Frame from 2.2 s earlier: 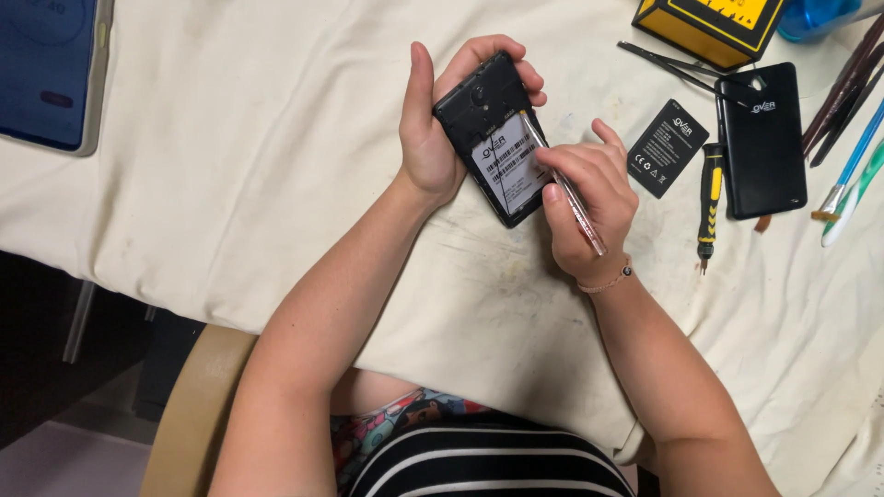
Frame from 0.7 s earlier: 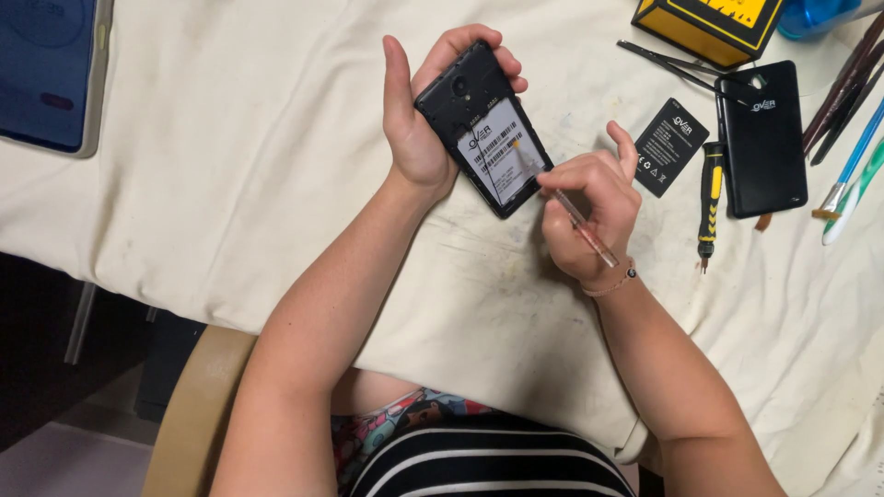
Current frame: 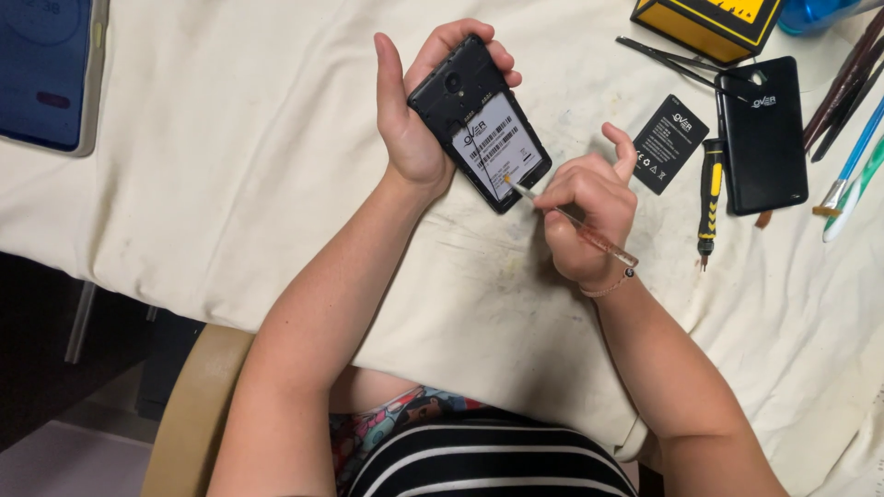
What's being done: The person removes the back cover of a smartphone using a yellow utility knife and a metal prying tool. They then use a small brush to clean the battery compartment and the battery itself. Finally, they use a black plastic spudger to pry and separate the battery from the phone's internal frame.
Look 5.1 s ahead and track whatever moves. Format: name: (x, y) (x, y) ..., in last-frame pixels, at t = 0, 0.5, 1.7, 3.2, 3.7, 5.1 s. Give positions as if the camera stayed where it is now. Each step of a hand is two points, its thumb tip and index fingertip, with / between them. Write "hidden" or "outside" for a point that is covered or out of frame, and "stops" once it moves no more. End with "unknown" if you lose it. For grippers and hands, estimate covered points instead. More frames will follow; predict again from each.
black smartphone with open back: (479, 126) (480, 125) (480, 124) (487, 135) (496, 127) (495, 170)
small brush with clear pink handle: (570, 221) (567, 226) (571, 207) (538, 192) (569, 167) (613, 195)
left hand: (378, 36)/(487, 40) (380, 36)/(489, 40) (380, 35)/(489, 40) (390, 61)/(493, 50) (398, 47)/(512, 22) (509, 68)/(562, 137)
right hand: (553, 212)/(542, 214) (549, 211)/(537, 217) (550, 198)/(550, 206) (528, 191)/(518, 176) (559, 166)/(552, 148) (582, 167)/(576, 155)

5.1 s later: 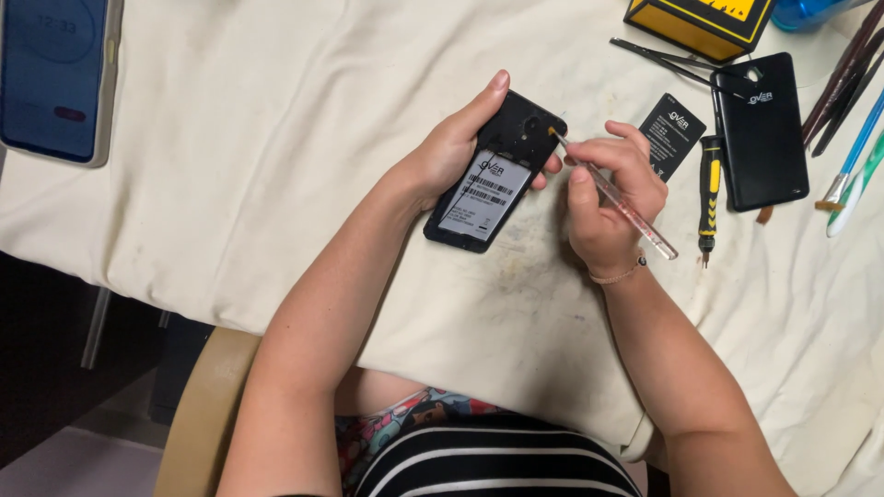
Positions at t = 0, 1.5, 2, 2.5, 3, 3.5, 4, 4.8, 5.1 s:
black smartphone with open back: (495, 171) (492, 191) (492, 192) (493, 193) (491, 192) (492, 191) (492, 190) (515, 145) (532, 148)
small brush with clear pink handle: (612, 193) (593, 209) (603, 218) (595, 210) (611, 213) (602, 215) (603, 209) (733, 191) (795, 272)
left hand: (505, 71)/(560, 138) (538, 102)/(557, 178) (538, 109)/(560, 183) (540, 117)/(563, 187) (537, 90)/(555, 191) (532, 88)/(558, 183) (527, 88)/(559, 175) (467, 64)/(564, 81) (484, 55)/(573, 83)
right hand: (581, 166)/(574, 155) (559, 181)/(546, 177) (560, 190)/(550, 186) (561, 181)/(555, 175) (562, 178)/(557, 178) (556, 180)/(550, 178) (559, 174)/(556, 167) (669, 196)/(681, 209) (770, 271)/(772, 310)

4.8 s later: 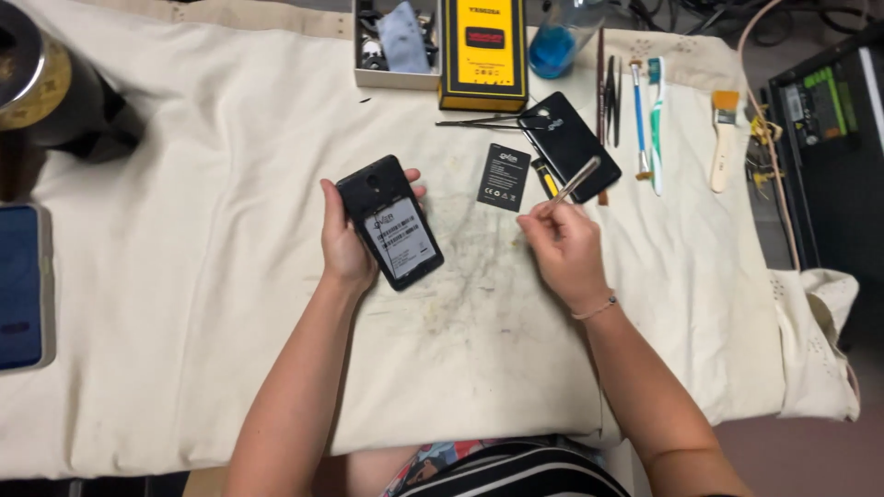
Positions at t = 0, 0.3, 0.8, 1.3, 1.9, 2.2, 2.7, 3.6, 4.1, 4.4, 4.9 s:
black smartphone with open back: (389, 222) (399, 220) (405, 221) (403, 232) (417, 244) (426, 274) (418, 287) (442, 265) (445, 268) stops
small brush with clear pink handle: (564, 195) (655, 232) stops
yellow and black screwdriver: (550, 186) (550, 186) (551, 194) (539, 199) stops
left hand: (328, 182)/(405, 167) (333, 173)/(408, 168) (351, 176)/(403, 174) (374, 182)/(393, 199) (367, 187)/(411, 174) (415, 194)/(429, 185) (397, 220)/(390, 257) (447, 247)/(447, 200) (453, 245)/(447, 199) (453, 250)/(443, 200) (449, 255)/(450, 202)
right hand: (520, 215)/(535, 221) (637, 239)/(653, 267) (556, 236)/(566, 231) (534, 243)/(536, 241) (440, 267)/(444, 224) (398, 232)/(396, 188) (416, 227)/(420, 209) (434, 214)/(436, 197) (439, 217)/(439, 198) (442, 220)/(442, 201) (456, 212)/(438, 201)

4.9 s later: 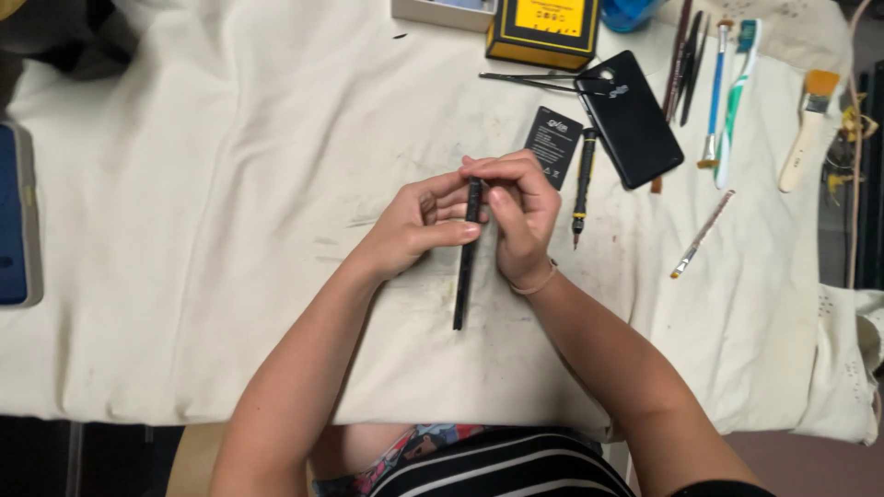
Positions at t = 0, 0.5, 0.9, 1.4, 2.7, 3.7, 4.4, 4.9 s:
black smartphone with open back: (467, 253) (434, 180) (447, 189) (453, 159) (456, 149) (468, 145) (460, 142) (459, 145)
straight black tweezers: (688, 64) (688, 64) (688, 64) (688, 64) (701, 96) (548, 180) (532, 184) (522, 195)
left hand: (478, 234)/(485, 171) (427, 185)/(361, 123) (445, 187)/(399, 194) (441, 182)/(445, 153) (427, 181)/(452, 143) stops
right hand: (497, 189)/(475, 172) (614, 99)/(599, 114) (709, 109)/(719, 90) (628, 94)/(623, 86) (731, 89)/(723, 92) (529, 155)/(541, 119) (503, 165)/(491, 167) (481, 180)/(481, 176)

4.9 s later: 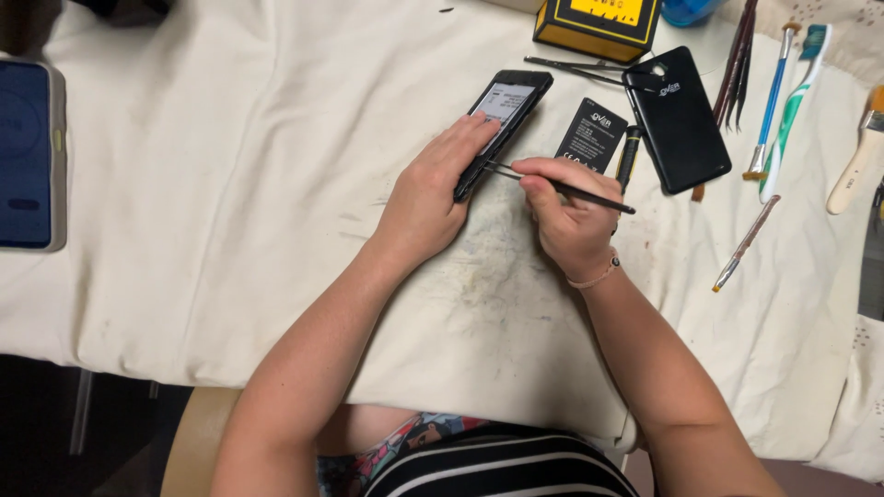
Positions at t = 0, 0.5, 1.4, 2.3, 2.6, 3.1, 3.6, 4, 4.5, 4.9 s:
straight black tweezers: (562, 188) (560, 189) (566, 191) (547, 229) (550, 220) (543, 219) (538, 222) (510, 192) (504, 189) (506, 185)
left hand: (460, 165)/(500, 125) (455, 167)/(500, 124) (463, 166)/(502, 126) (464, 167)/(502, 126) (459, 172)/(492, 118) (451, 170)/(488, 113) (459, 163)/(491, 118) (486, 162)/(513, 132) (480, 181)/(495, 102) (494, 201)/(467, 99)
right hand: (521, 168)/(521, 164) (508, 175)/(523, 167) (516, 173)/(525, 172) (495, 199)/(495, 196) (495, 192)/(497, 187) (526, 201)/(520, 184) (531, 247)/(520, 204) (512, 197)/(521, 206) (513, 186)/(505, 219) (516, 183)/(518, 219)

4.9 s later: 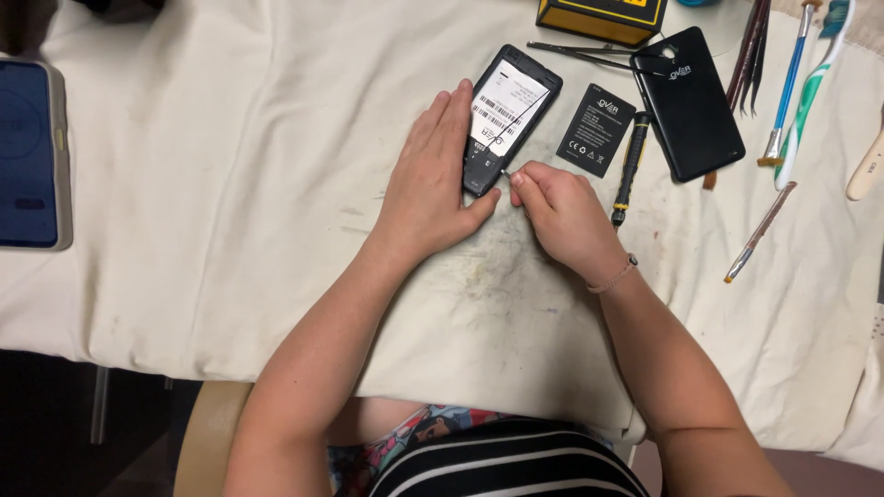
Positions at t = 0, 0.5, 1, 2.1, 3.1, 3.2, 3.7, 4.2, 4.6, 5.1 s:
left hand: (497, 192)/(466, 88) (505, 175)/(474, 104) (502, 179)/(477, 109) (503, 179)/(486, 107) (501, 171)/(496, 118) (502, 170)/(498, 119) (500, 179)/(499, 122) (506, 171)/(497, 121) (514, 174)/(503, 126) (512, 176)/(502, 126)
right hand: (518, 173)/(521, 210) (521, 171)/(525, 207) (514, 178)/(528, 196) (513, 176)/(522, 213) (535, 170)/(538, 206) (528, 170)/(534, 207) (528, 169)/(532, 202) (530, 164)/(534, 201) (529, 160)/(532, 195) (522, 162)/(527, 198)

